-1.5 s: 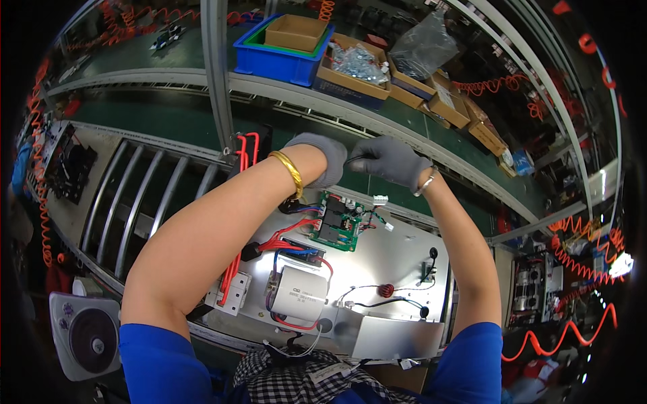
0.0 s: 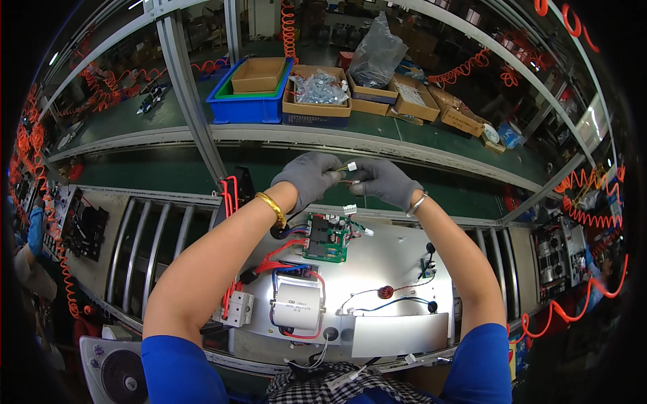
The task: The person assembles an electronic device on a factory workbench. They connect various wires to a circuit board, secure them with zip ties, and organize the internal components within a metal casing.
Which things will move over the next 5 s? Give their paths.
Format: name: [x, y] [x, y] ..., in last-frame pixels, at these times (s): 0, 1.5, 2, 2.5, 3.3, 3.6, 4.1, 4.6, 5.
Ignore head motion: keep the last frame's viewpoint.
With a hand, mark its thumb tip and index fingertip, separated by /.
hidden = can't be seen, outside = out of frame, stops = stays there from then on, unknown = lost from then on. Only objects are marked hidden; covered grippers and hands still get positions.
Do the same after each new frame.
thin wire with white connector: [349, 168] hidden hidden hidden [325, 217] [323, 210] [324, 213] [330, 213] [329, 218]
left hand: [338, 176]/[336, 176] [283, 224]/[285, 223] [301, 222]/[284, 224] [295, 222]/[287, 218] [313, 231]/[310, 229] [327, 202]/[325, 201] [325, 201]/[320, 197] [322, 208]/[320, 207] [325, 213]/[320, 208]
right hand: [353, 191]/[345, 171] [406, 307]/[398, 290] [410, 303]/[396, 294] stops

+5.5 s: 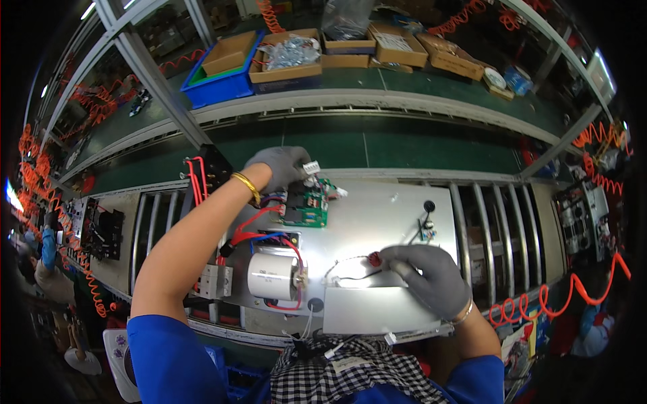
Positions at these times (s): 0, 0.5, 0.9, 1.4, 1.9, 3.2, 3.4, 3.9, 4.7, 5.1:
bunch of white zip ties: hidden hidden hidden hidden hidden hidden hidden hidden [185, 373] [177, 385]
thin wire with white connector: [301, 180] [286, 163] [286, 163] [286, 163] [286, 163] hidden hidden hidden hidden hidden
left hand: [303, 176]/[303, 164] [273, 155]/[271, 128] [194, 296]/[171, 263] [193, 289]/[173, 258] [220, 325]/[199, 300] [261, 342]/[236, 329] [213, 354]/[200, 348] [210, 343]/[202, 339] [178, 374]/[178, 369] [158, 386]/[158, 380]
right hand: [395, 265]/[387, 256] [406, 250]/[398, 239] [407, 246]/[397, 236] [406, 240]/[397, 231] [428, 243]/[418, 235] [319, 236]/[308, 229] [343, 216]/[326, 203] [372, 202]/[361, 190] [367, 200]/[356, 192] [335, 212]/[331, 205]

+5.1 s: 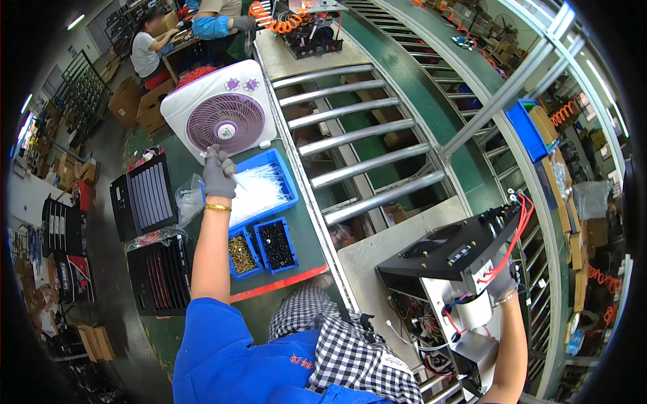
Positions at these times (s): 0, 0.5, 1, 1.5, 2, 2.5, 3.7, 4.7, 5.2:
bunch of white zip ties: [224, 170] [388, 223] [534, 258] [457, 308] [434, 291] [433, 303] [490, 269] [491, 269] [418, 287]
left hand: [210, 147]/[218, 145] [352, 143]/[394, 133] [559, 240]/[563, 234] [473, 316]/[465, 316] [455, 292]/[448, 296] [451, 297]/[450, 289] [488, 274]/[497, 251] [489, 273]/[499, 249] [437, 293]/[438, 291]
right hand: [486, 264]/[483, 257] [497, 295]/[502, 283] [540, 293]/[520, 293] [520, 245]/[517, 239] [479, 251]/[473, 248] [481, 253]/[481, 247] [501, 264]/[494, 256] [496, 270]/[493, 264] [484, 269]/[484, 264]

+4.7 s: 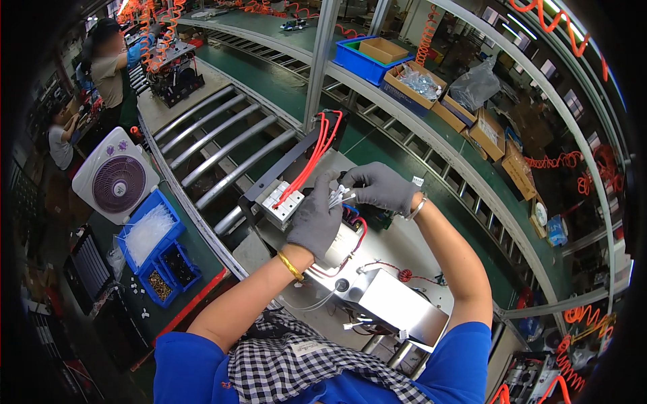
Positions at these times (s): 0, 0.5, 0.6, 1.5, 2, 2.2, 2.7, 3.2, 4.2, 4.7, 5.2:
bunch of white zip ties: [338, 196] [264, 245] [275, 241] [290, 259] [299, 269] [297, 266] [295, 268] [252, 258] [386, 126] [362, 164] hidden
single white zip tie: hidden hidden hidden hidden hidden hidden hidden hidden hidden [394, 157] [359, 173]
left hand: [338, 202]/[334, 173] [288, 244]/[290, 242] [293, 236]/[296, 237] [313, 223]/[309, 233] [311, 226]/[300, 242] [309, 226]/[302, 245] [303, 232]/[311, 228] [270, 265]/[288, 254] [390, 136]/[381, 135] [349, 165]/[343, 158] [332, 184]/[325, 174]
right hand: [347, 196]/[345, 192] [330, 200]/[325, 196] [329, 203]/[323, 198] [320, 194]/[319, 198] [320, 202]/[321, 203] [315, 209]/[320, 191] [326, 190]/[325, 180] [365, 181]/[363, 181] [394, 121]/[391, 112] [413, 140]/[407, 142] [369, 167]/[361, 169]

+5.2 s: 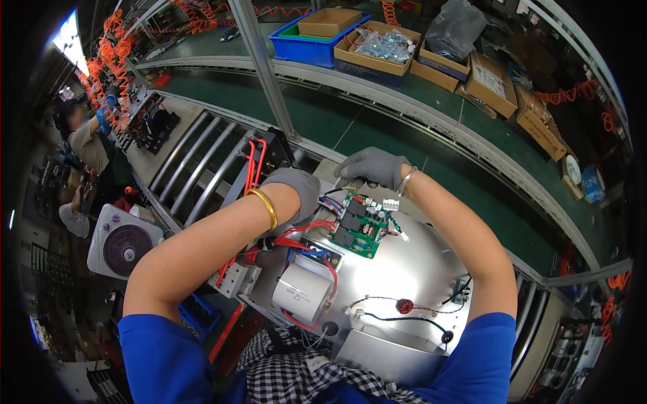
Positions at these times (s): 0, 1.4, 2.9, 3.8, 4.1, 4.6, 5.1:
left hand: [305, 208]/[297, 197] [333, 187]/[315, 176] [328, 184]/[328, 160] stops
right hand: [344, 174]/[339, 175] [338, 192]/[339, 184] [338, 190]/[336, 187] [341, 187]/[339, 184] [339, 185]/[337, 183] stops

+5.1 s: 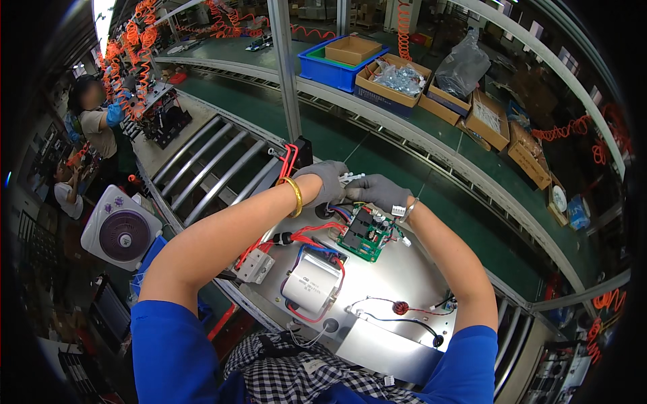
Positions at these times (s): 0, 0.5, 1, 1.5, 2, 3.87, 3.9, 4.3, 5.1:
bunch of white zip ties: [349, 179] [350, 178] [351, 181] [355, 162] [362, 176] [230, 218] [239, 217] [382, 220] [389, 215]
left hand: [340, 199]/[341, 176] [346, 198]/[341, 178] [329, 196]/[327, 190] [344, 178]/[340, 177] [337, 187]/[338, 182] [236, 225]/[245, 203] [245, 222]/[256, 201] [370, 226]/[374, 213] [383, 221]/[375, 214]
right hand: [347, 195]/[343, 194] [346, 198]/[341, 195] [352, 181]/[348, 179] [326, 204]/[343, 203] [328, 207]/[345, 203] [440, 291]/[449, 276] [431, 281]/[436, 265] [395, 238]/[396, 230] [394, 232]/[396, 220]

